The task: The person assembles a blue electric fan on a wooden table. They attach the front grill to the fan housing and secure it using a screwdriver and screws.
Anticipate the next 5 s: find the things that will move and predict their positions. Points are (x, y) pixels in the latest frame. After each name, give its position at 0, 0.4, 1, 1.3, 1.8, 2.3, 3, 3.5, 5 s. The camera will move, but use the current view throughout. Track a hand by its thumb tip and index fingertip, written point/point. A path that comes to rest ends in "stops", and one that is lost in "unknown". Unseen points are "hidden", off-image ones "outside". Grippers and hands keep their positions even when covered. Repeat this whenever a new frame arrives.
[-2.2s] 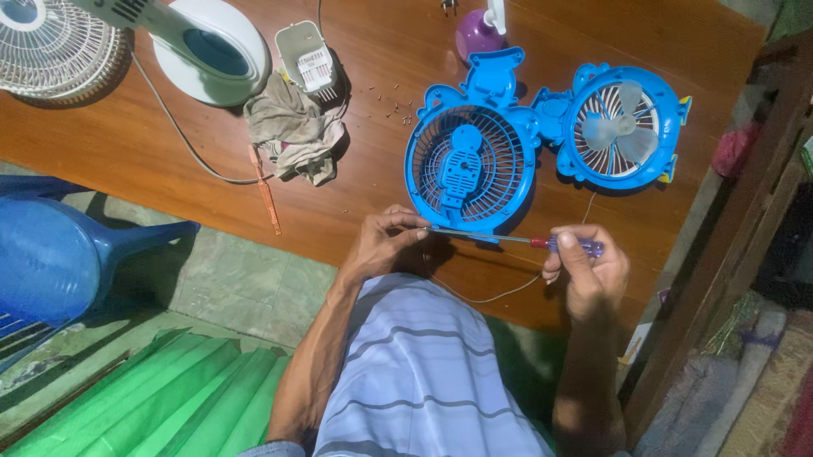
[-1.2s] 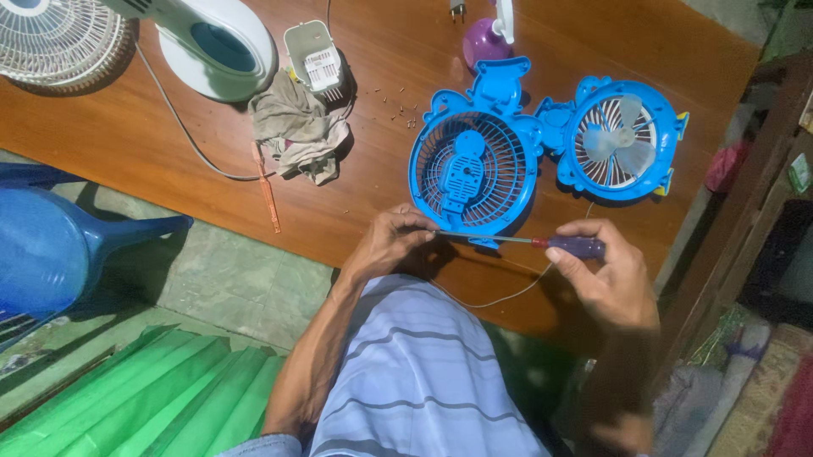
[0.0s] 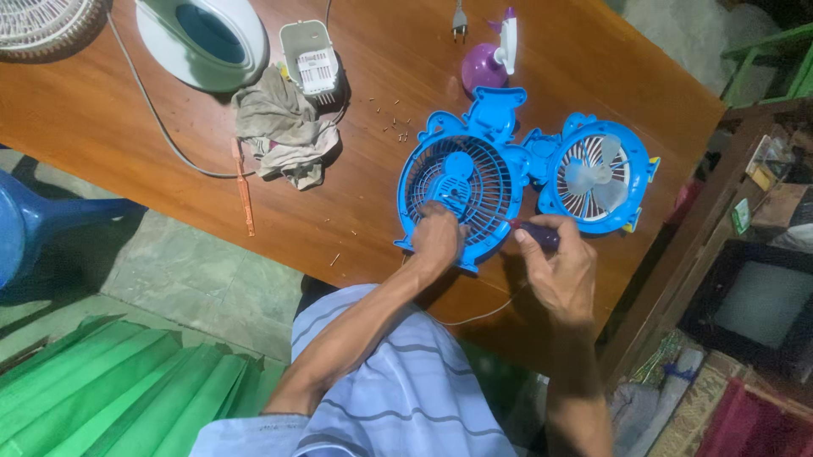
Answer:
purple-handled screwdriver: (511, 223) (509, 222) (519, 225) (521, 225) (520, 224) (514, 218) (490, 205) (487, 195) (472, 199)
left hand: (469, 229)/(428, 206) (463, 225)/(428, 207) (447, 224)/(423, 205) (448, 226)/(425, 209) (448, 228)/(426, 209) (446, 227)/(424, 209) (448, 233)/(422, 206) (459, 229)/(434, 200) (465, 218)/(425, 199)
right hand: (518, 233)/(538, 223) (515, 230)/(530, 220) (524, 233)/(538, 223) (526, 232)/(541, 220) (523, 232)/(539, 221) (515, 223)/(529, 214) (491, 212)/(502, 198) (488, 202)/(497, 187) (470, 200)/(497, 194)

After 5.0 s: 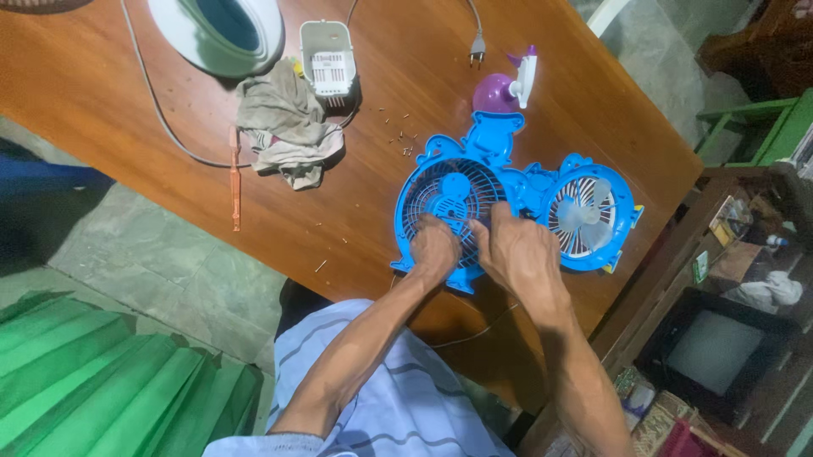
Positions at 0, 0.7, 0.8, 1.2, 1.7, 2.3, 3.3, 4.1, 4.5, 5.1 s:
purple-handled screwdriver: (475, 225) (482, 220) (479, 220) (478, 224) (476, 222) (478, 224) (505, 231) (538, 266) stops
blue fan housing with blue grill: (456, 211) (457, 211) (457, 211) (460, 210) (459, 210) (458, 212) (463, 207) (463, 207) (452, 206) (429, 199)
small metal screw: (320, 265) (320, 265) (320, 265) (320, 265) (320, 265) (320, 265) hidden (375, 238) hidden hidden
left hand: (456, 236)/(419, 212) (461, 238)/(418, 213) (461, 238)/(419, 213) (458, 237)/(421, 212) (460, 236)/(419, 212) (460, 282)/(443, 242) (322, 251)/(318, 246) (368, 240)/(364, 236) (437, 228)/(442, 225) (431, 219)/(428, 215)
right hand: (474, 225)/(500, 223) (479, 227)/(496, 207) (478, 227)/(502, 222) (473, 224)/(505, 236) (476, 222)/(503, 232) (477, 232)/(492, 219) (519, 237)/(527, 231) (554, 276)/(554, 272) (553, 281)/(550, 279) (549, 286)/(544, 285)

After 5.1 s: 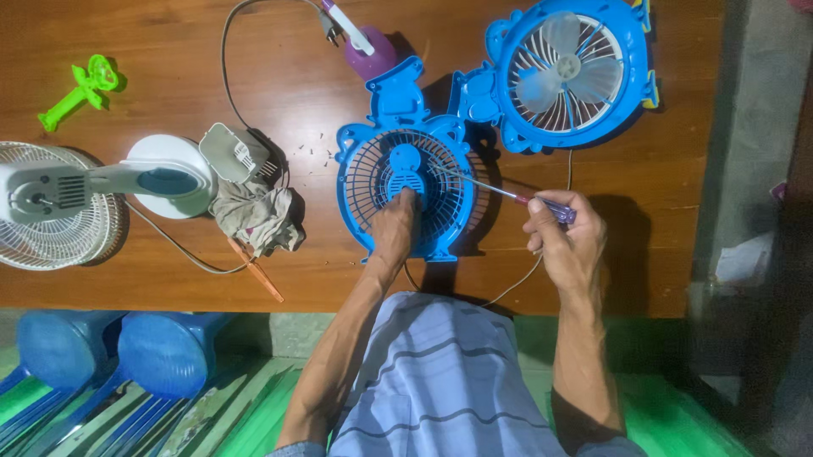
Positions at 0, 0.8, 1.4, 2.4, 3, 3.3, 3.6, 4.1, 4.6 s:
purple-handled screwdriver: (512, 196) (506, 198) (508, 200) (515, 201) (506, 198) (499, 199) (493, 198) (488, 201) (466, 201)
left hand: (416, 202)/(411, 201) (407, 205)/(411, 200) (407, 205)/(410, 199) (412, 201)/(417, 190) (420, 225)/(383, 202) (423, 216)/(388, 204) (426, 213)/(378, 192) (415, 223)/(387, 191) (408, 215)/(393, 201)
right hand: (531, 203)/(538, 200) (527, 207)/(532, 203) (529, 210)/(534, 204) (537, 211)/(540, 206) (526, 207)/(530, 200) (520, 208)/(525, 202) (511, 208)/(519, 201) (503, 207)/(512, 201) (477, 205)/(492, 192)

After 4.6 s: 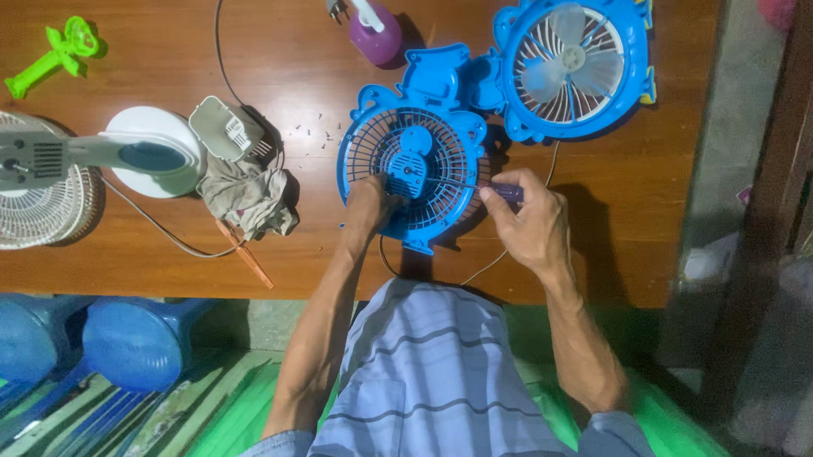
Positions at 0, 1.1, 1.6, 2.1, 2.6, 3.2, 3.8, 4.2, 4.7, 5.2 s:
purple-handled screwdriver: (473, 187) (413, 194) (394, 187) (398, 188) (403, 188) (410, 182) (416, 174) (436, 172) stops
blue fan housing with blue grill: (409, 166) (431, 154) (427, 152) (430, 150) (430, 149) (433, 147) (431, 141) (418, 150) (434, 141) (432, 143)
left hand: (405, 201)/(390, 187) (426, 183)/(409, 176) (419, 181)/(411, 176) (415, 175)/(415, 172) (414, 173)/(415, 170) (416, 173)/(417, 173) (415, 173)/(412, 165) (440, 255)/(422, 192) (429, 212)/(429, 199) (432, 211)/(428, 195)
right hand: (484, 190)/(499, 179) (412, 201)/(435, 174) (398, 188)/(429, 171) (399, 185)/(429, 165) (398, 189)/(430, 165) (407, 184)/(439, 165) (415, 172)/(446, 162) (440, 169)/(466, 154) (433, 168)/(462, 144) (428, 168)/(459, 155)

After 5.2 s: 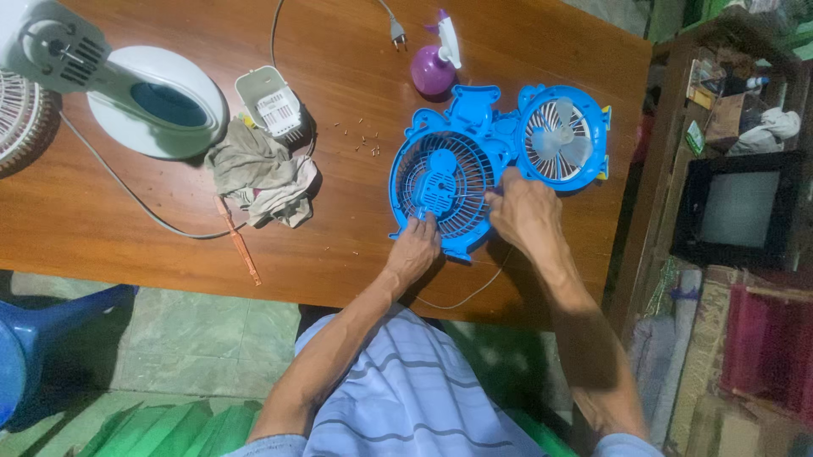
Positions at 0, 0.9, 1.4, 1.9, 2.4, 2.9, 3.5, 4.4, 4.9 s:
purple-handled screwdriver: (486, 194) (485, 195) (472, 193) (476, 189) (478, 189) (489, 190) (488, 193) (472, 186) (459, 186)
right hand: (488, 192)/(508, 189) (492, 181)/(507, 199) (473, 184)/(494, 180) (479, 191)/(498, 177) (480, 194)/(493, 186) (489, 195)/(507, 196) (487, 197)/(508, 186) (478, 193)/(491, 186) (483, 196)/(463, 181)

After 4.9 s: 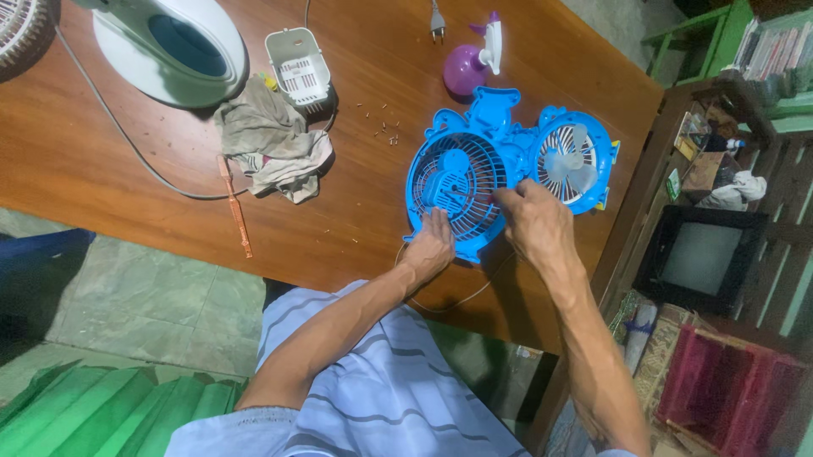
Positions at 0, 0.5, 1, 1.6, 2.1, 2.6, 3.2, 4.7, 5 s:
right hand: (511, 211)/(495, 193) (494, 208)/(506, 207) (497, 194)/(517, 205) (499, 190)/(519, 198) (493, 193)/(511, 185) (500, 195)/(518, 193) (500, 187)/(520, 203) (487, 196)/(505, 202) (492, 201)/(510, 190)

